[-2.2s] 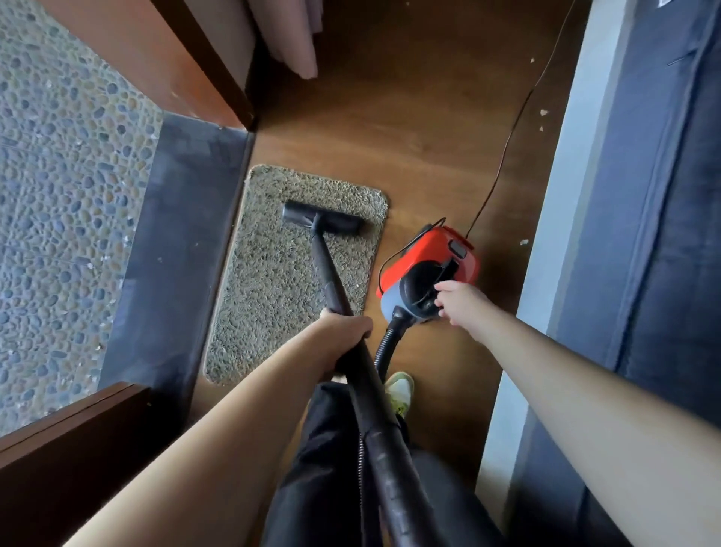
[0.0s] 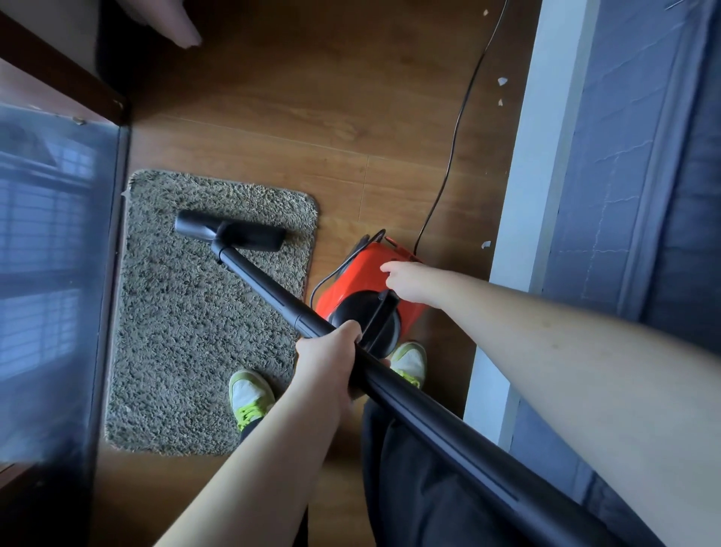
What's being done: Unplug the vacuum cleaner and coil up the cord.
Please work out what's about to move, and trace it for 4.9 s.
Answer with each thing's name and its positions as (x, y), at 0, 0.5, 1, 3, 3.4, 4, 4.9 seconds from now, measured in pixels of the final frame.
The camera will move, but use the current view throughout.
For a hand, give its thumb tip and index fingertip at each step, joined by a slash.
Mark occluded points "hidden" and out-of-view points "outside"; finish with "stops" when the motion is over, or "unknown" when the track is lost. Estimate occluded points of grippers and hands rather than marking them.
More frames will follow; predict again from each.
red canister vacuum cleaner: (366, 299) (366, 299) (366, 299) (366, 299) (366, 299) (366, 299) (392, 312)

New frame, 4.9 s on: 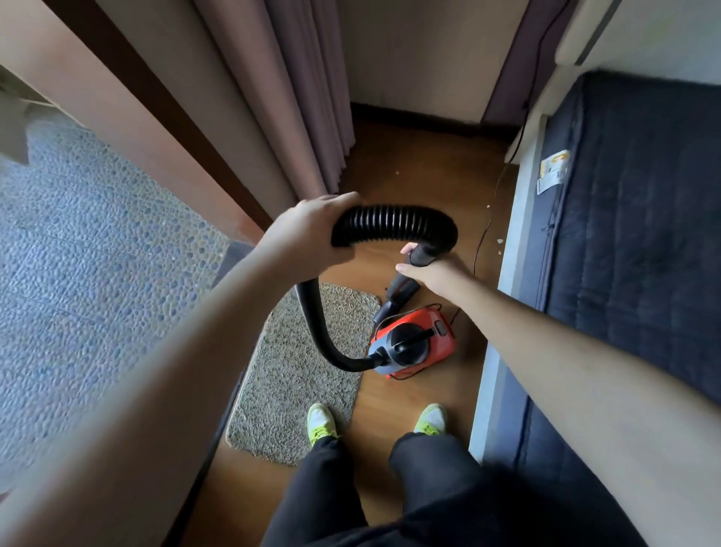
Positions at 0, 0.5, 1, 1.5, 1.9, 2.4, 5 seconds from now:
red canister vacuum cleaner: (411, 343) (427, 340) (413, 281) (447, 231) (471, 227) (478, 217) (436, 166)
black vacuum wand with hose and floor nozzle: (421, 254) (447, 228) (482, 144) (494, 100) (485, 117) (474, 93) outside
left hand: (350, 246)/(363, 216) (370, 204)/(382, 176) (410, 80)/(439, 54) outside (448, 50)/(468, 13) (482, 120)/(480, 93) outside/(441, 0)
right hand: (396, 265)/(403, 257) (429, 240)/(437, 240) (459, 163)/(470, 161) (473, 115)/(482, 115) (464, 127)/(473, 132) (458, 115)/(459, 112) (440, 147)/(446, 155)

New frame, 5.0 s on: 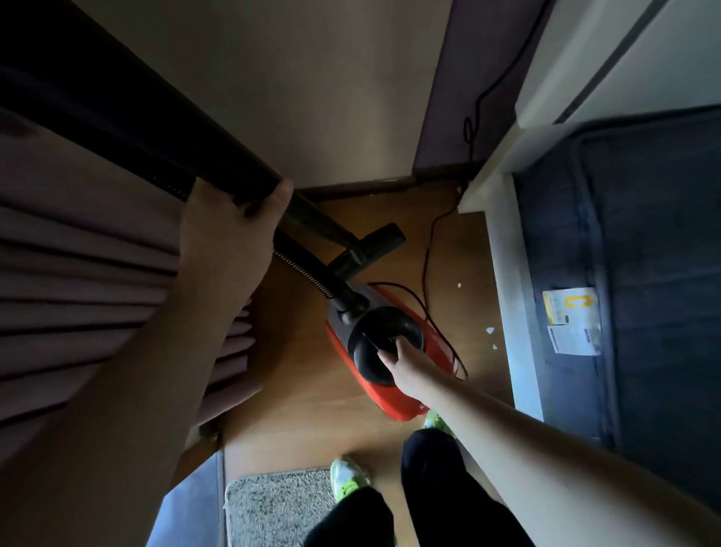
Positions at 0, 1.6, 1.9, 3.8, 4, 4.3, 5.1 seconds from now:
red canister vacuum cleaner: (383, 350) (412, 317) (407, 304) (373, 262) (374, 267) (375, 274) (377, 293)
black vacuum wand with hose and floor nozzle: (242, 175) (299, 153) (299, 158) (321, 114) (325, 115) (331, 117) (349, 122)
left hand: (283, 176)/(275, 174) (327, 160)/(318, 157) (323, 162)/(317, 163) (337, 117)/(319, 117) unknown
right hand: (381, 349)/(394, 337) (390, 311)/(397, 303) (389, 297)/(393, 293) (363, 224)/(368, 223) unknown

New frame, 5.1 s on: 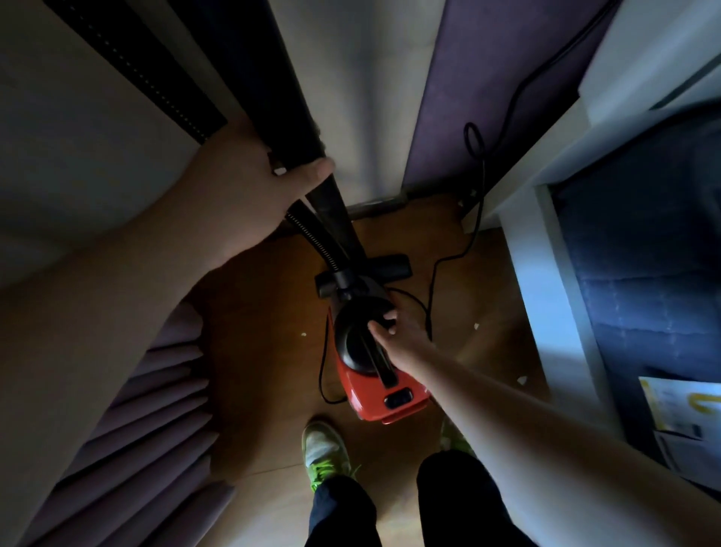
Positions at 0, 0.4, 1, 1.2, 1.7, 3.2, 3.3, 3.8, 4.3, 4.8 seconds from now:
black vacuum wand with hose and floor nozzle: (291, 141) (255, 131) hidden hidden hidden hidden hidden hidden hidden hidden
black power cord with plug: (473, 237) (473, 237) outside outside (577, 159) hidden hidden hidden hidden hidden
left hand: (336, 157)/(312, 150) (324, 181)/(295, 173) outside unknown
right hand: (370, 317)/(382, 315) (503, 159)/(511, 140) outside outside (578, 150)/(550, 186) unknown

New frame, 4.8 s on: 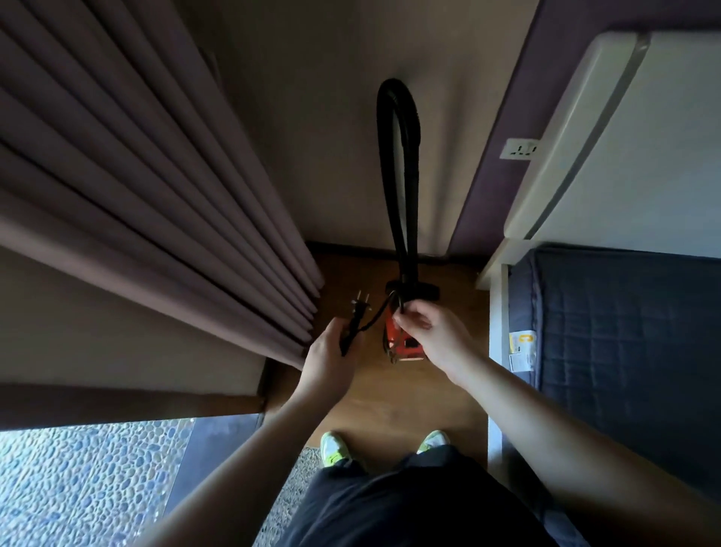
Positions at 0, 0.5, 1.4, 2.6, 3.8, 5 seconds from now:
black power cord with plug: (363, 325) (383, 310) (326, 249) (363, 291) (375, 292) (345, 266)
left hand: (359, 333)/(353, 335) (401, 309)/(387, 317) (340, 239)/(342, 247) (370, 283)/(373, 280) (383, 287)/(382, 288) (348, 262)/(352, 258)
right hand: (395, 316)/(391, 319) (402, 276)/(397, 278) (365, 311)/(356, 330) (399, 299)/(390, 300) (381, 306)/(383, 313) (406, 315)/(413, 321)

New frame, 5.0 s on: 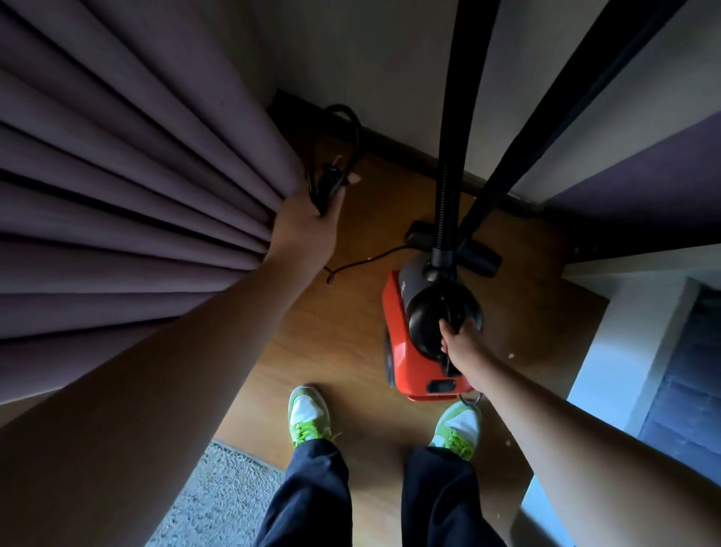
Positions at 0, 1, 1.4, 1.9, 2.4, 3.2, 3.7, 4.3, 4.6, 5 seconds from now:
black vacuum wand with hose and floor nozzle: (552, 113) (552, 113) (552, 113) (552, 113) (552, 113) (552, 113) (552, 113) (552, 113) (369, 98) (372, 105)
black power cord with plug: (327, 192) (310, 223) (306, 226) (311, 223) (321, 231) (313, 269) (357, 279) (313, 242) (318, 214) (366, 211)
left hand: (337, 183)/(354, 173) (331, 212)/(340, 228) (329, 216)/(340, 217) (341, 208)/(353, 225) (349, 214)/(339, 254) (357, 218)/(345, 230) (368, 294)/(360, 305) (334, 235)/(340, 249) (344, 211)/(335, 207) (355, 167)/(356, 182)
right hand: (436, 318)/(444, 327) (430, 323)/(441, 331) (428, 334)/(453, 321) (397, 293)/(404, 255) (424, 239)/(433, 210) (375, 280)/(373, 296) (393, 276)/(396, 281) (434, 236)/(460, 205) (380, 157)/(400, 127) (392, 151)/(395, 146)

